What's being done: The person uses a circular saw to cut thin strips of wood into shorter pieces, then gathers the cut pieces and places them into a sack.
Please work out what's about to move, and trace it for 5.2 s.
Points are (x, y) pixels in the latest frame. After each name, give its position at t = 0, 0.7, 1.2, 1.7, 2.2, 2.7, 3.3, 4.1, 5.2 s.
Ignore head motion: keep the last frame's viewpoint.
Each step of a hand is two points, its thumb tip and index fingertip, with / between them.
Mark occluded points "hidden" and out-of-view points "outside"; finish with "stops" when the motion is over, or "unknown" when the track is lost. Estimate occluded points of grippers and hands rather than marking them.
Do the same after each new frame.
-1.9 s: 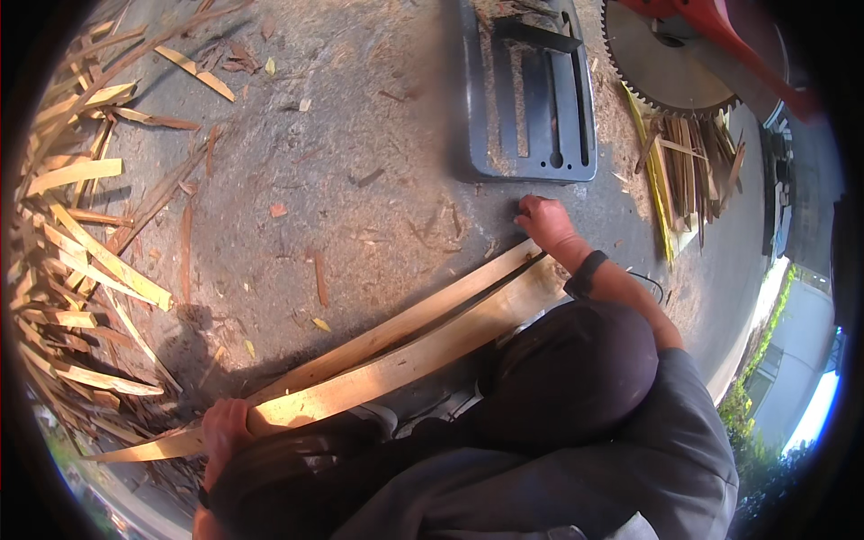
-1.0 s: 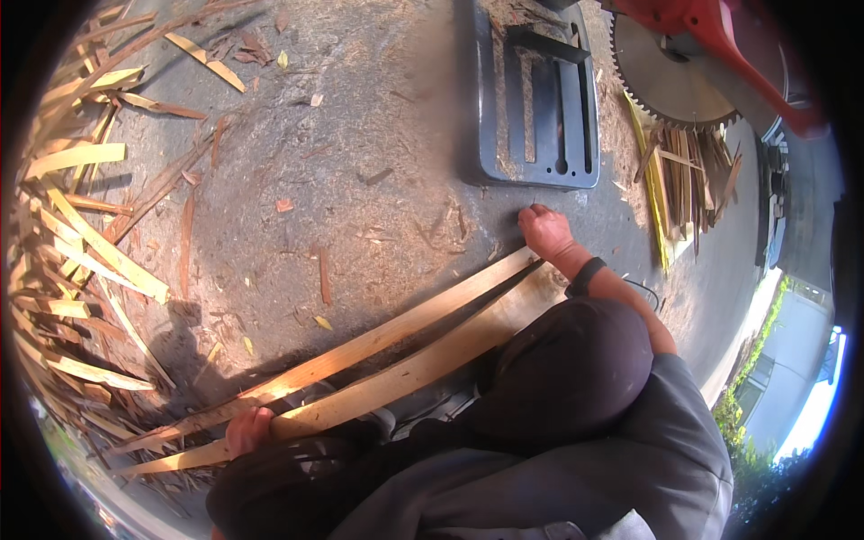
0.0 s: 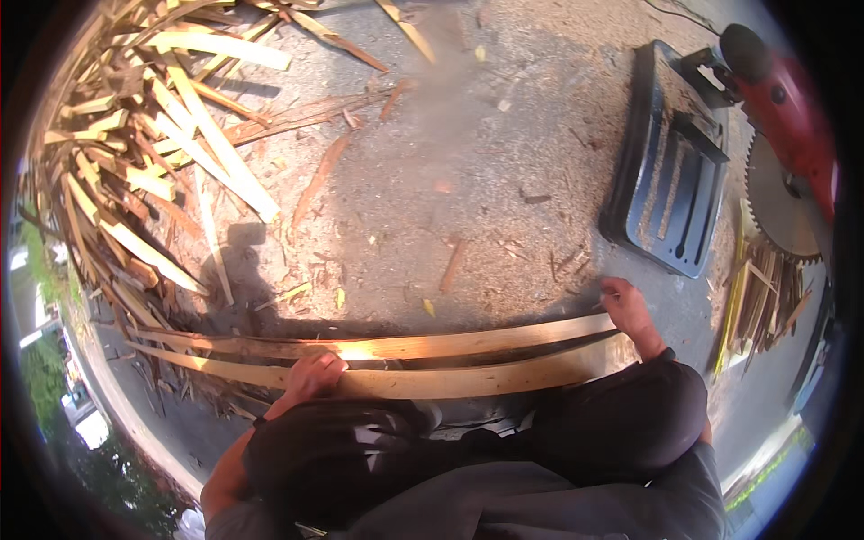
bunch of thin wood strips: (412, 364) (374, 359) (419, 359) (523, 345) (435, 303) (403, 267) (388, 272) (578, 285) (542, 143)
left hand: (341, 378)/(342, 367) (344, 368)/(339, 344) (286, 361)/(284, 332) (347, 349)/(335, 313) (402, 313)/(418, 274) (415, 281)/(438, 234) (413, 290)/(435, 247) (394, 298)/(410, 239) (514, 157)/(533, 113)
right hand: (603, 295)/(604, 281) (576, 376)/(549, 326) (566, 372)/(539, 330) (660, 344)/(651, 315) (649, 314)/(654, 274) (643, 298)/(654, 256) (639, 313)/(658, 276) (624, 322)/(629, 299) (798, 411)/(800, 390)

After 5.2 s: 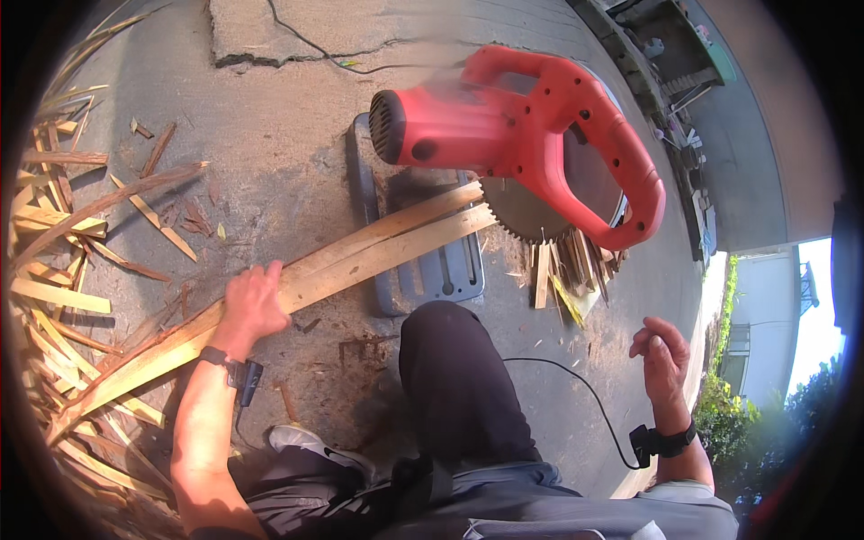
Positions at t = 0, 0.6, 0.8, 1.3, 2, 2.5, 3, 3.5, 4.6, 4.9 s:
bunch of thin wood strips: (290, 286) (294, 295) (283, 294) (283, 293) (276, 296) (275, 294) (272, 291) (270, 292) (321, 292) (314, 296)
red circular chop saw: (529, 135) (529, 135) (529, 135) (534, 133) (522, 155) (522, 162) (499, 193) (524, 152) stops
left hand: (277, 310)/(273, 268) (289, 310)/(286, 274) (281, 306)/(278, 271) (282, 305)/(279, 269) (281, 306)/(279, 270) (279, 303)/(279, 269) (277, 306)/(276, 265) (259, 301)/(272, 256) (383, 280)/(390, 238) (323, 308)/(323, 271)
right hand: (652, 338)/(645, 318) (600, 472)/(600, 464) (646, 344)/(652, 317) (626, 134)/(604, 139) (573, 157)/(560, 159) (565, 181)/(558, 171) (529, 242)/(532, 219) (572, 150)/(559, 150) (572, 140)/(560, 143) (577, 143)/(564, 148)

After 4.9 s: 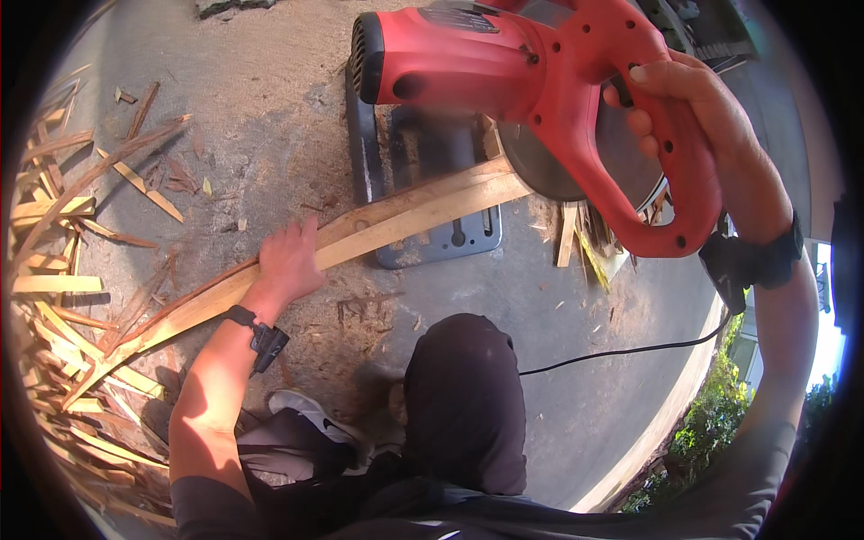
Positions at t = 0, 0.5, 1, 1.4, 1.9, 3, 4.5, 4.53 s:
bunch of thin wood strips: (304, 251) (292, 241) (279, 243) (275, 243) (268, 250) (352, 251) (307, 216) (307, 216)
red circular chop saw: (560, 88) (542, 91) (521, 123) (500, 151) (558, 68) (562, 86) (519, 121) (516, 125)
left hand: (314, 265)/(313, 223) (328, 236)/(327, 207) (328, 236)/(328, 208) (334, 228)/(334, 201) (275, 259)/(280, 211) (404, 245)/(420, 222) (406, 200)/(396, 179) (406, 200)/(397, 179)
right hand: (634, 68)/(612, 74) (624, 101)/(608, 85) (580, 180)/(575, 147) (539, 221)/(546, 186) (646, 48)/(620, 49) (629, 62)/(611, 69) (583, 182)/(580, 145) (579, 188)/(577, 149)

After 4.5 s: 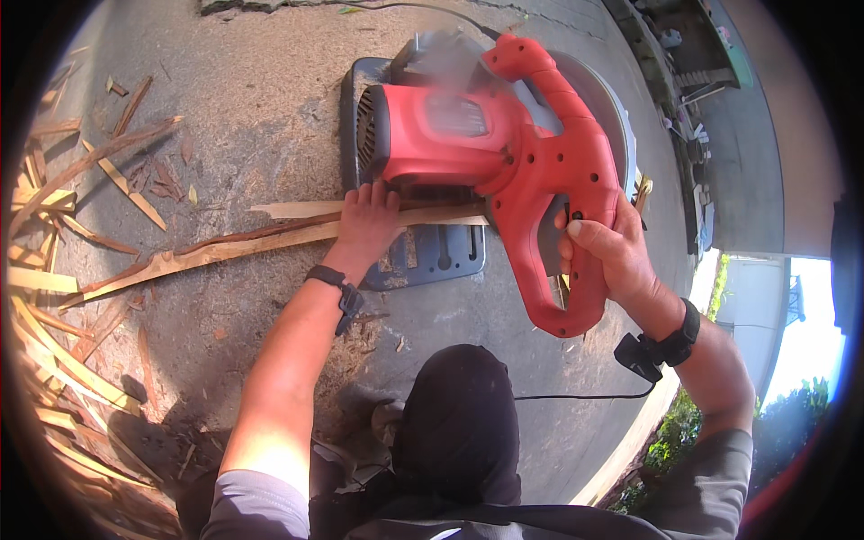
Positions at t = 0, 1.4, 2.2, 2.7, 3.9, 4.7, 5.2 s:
bunch of thin wood strips: (297, 232) (311, 283) (322, 249) (320, 232) (307, 233) (293, 239) (314, 291)
red circular chop saw: (521, 159) (570, 128) (561, 127) (543, 140) (513, 168) (491, 183) (567, 106)
left hand: (397, 222)/(389, 201) (328, 294)/(326, 268) (403, 242)/(406, 230) (425, 224)/(427, 216) (428, 216)/(428, 214) (433, 203)/(437, 187) (437, 303)/(444, 289)
right hand: (576, 220)/(574, 184) (638, 117)/(612, 109) (628, 145)/(611, 143) (606, 181)/(594, 155) (555, 239)/(558, 208) (526, 257)/(532, 229) (653, 89)/(624, 103)

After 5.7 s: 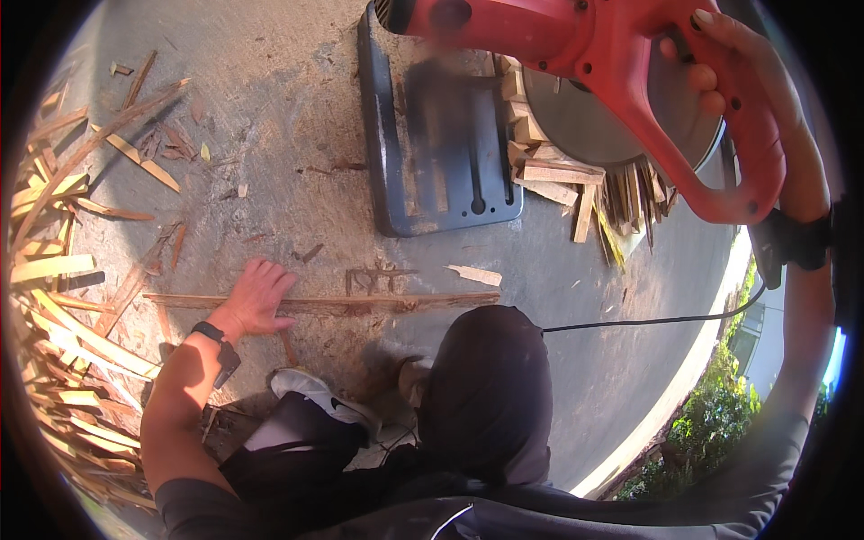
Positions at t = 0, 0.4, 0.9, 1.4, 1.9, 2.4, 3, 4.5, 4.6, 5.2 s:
bunch of thin wood strips: (324, 304) (319, 312) (364, 205) (372, 177) (374, 165) (371, 167) (360, 183) (440, 138) (440, 138) (386, 167)
red circular chop saw: (607, 47) (613, 54) (608, 53) (604, 46) (585, 65) (561, 93) (568, 70) (588, 58) (584, 61) (593, 13)
left hand: (290, 316)/(297, 268) (279, 323)/(279, 300) (375, 216)/(370, 196) (420, 181)/(399, 168) (432, 166)/(415, 155) (429, 169)/(413, 157) (345, 202)/(344, 160) (441, 150)/(428, 141) (441, 151)/(428, 141) (374, 181)/(359, 176)
right hand: (699, 23)/(675, 40) (702, 36)/(674, 44) (685, 30)/(653, 31) (684, 43)/(662, 51) (659, 97)/(641, 78) (611, 156)/(610, 121) (653, 92)/(630, 75) (666, 78)/(641, 69) (662, 85)/(638, 73) (713, 6)/(679, 6)

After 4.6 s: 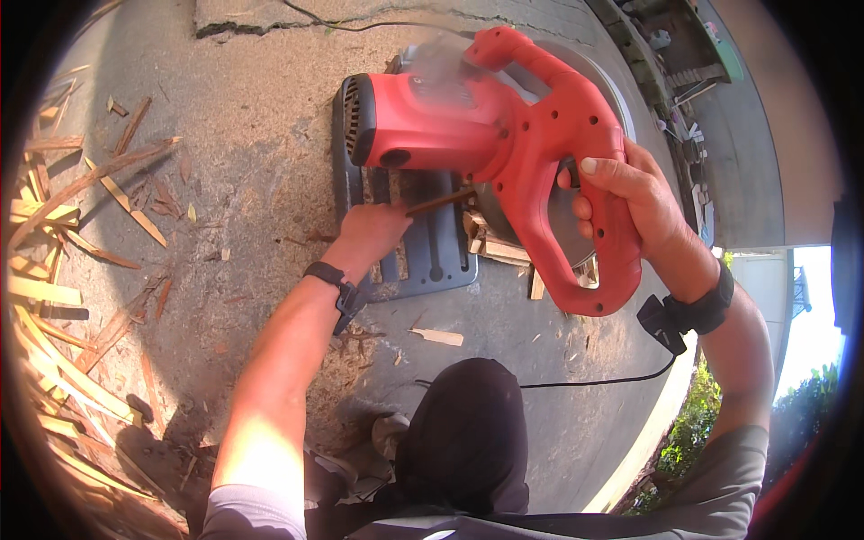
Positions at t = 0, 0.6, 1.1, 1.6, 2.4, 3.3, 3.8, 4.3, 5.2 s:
bunch of thin wood strips: (405, 212) (357, 238) (325, 252) (215, 290) (203, 340) (155, 406) (159, 452) (385, 525) (685, 299)
red circular chop saw: (527, 140) (533, 97) (545, 99) stops
small pointed wood scrap: (440, 336) (440, 336) (440, 336) (440, 336) (439, 335) (536, 440) (603, 504) (690, 486) (697, 300)
left hand: (405, 224)/(394, 215) (346, 251)/(333, 247) (311, 268)/(297, 256) (194, 318)/(179, 303) (189, 366)/(177, 352) (153, 439)/(142, 430) (167, 488)/(163, 488) outside (710, 352)/(695, 333)
right hand: (586, 159)/(570, 149) (635, 76)/(607, 80) unknown

